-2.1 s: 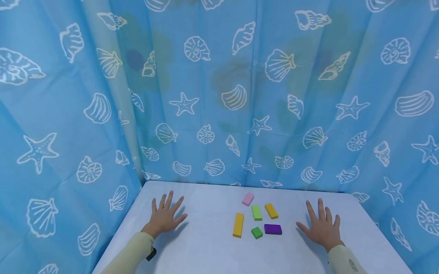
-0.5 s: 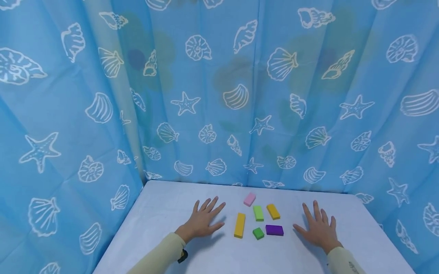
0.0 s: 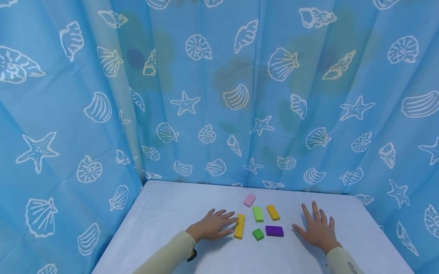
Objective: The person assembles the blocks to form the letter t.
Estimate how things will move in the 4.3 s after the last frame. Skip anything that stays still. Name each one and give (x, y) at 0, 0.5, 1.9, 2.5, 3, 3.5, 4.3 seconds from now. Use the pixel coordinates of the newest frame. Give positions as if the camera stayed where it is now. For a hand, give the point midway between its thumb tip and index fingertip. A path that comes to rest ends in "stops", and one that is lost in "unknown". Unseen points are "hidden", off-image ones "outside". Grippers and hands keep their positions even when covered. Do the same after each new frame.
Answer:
long yellow block: (239, 226) (240, 226) (225, 227) stops
left hand: (239, 222) (246, 226) (230, 228) stops

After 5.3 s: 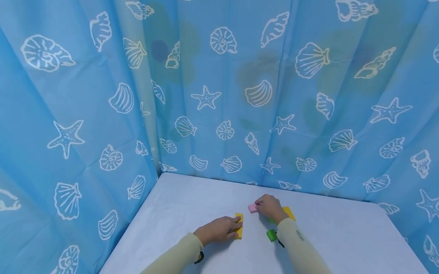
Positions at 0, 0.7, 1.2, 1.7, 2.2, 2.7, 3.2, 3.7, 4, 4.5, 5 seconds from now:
pink block: (254, 207) (247, 209) (245, 209) (244, 209) (242, 208) (241, 208) (238, 208) (236, 207) stops
right hand: (257, 203) (251, 205) (250, 205) (250, 205) (248, 205) (247, 204) (244, 204) stops

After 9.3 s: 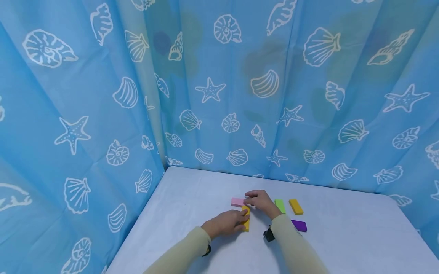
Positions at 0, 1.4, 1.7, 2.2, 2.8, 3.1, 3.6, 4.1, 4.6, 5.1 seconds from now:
right hand: (247, 196) (267, 193) (271, 195) (279, 197) (282, 201) (282, 202) (281, 202) stops

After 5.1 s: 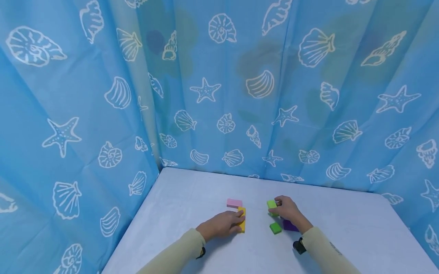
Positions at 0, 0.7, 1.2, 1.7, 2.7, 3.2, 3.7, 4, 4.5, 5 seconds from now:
light green block: (272, 208) (266, 207) (264, 207) (259, 208) (254, 205) (251, 205) stops
right hand: (274, 203) (268, 204) (270, 203) (265, 204) (259, 202) (257, 200) stops

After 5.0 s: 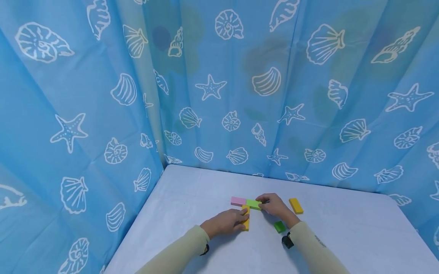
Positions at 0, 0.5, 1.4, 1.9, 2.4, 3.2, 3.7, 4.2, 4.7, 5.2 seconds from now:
right hand: (259, 200) (259, 200) (259, 199) (250, 194) (245, 197) (245, 197) (245, 197) (247, 195) (257, 190) (263, 188)

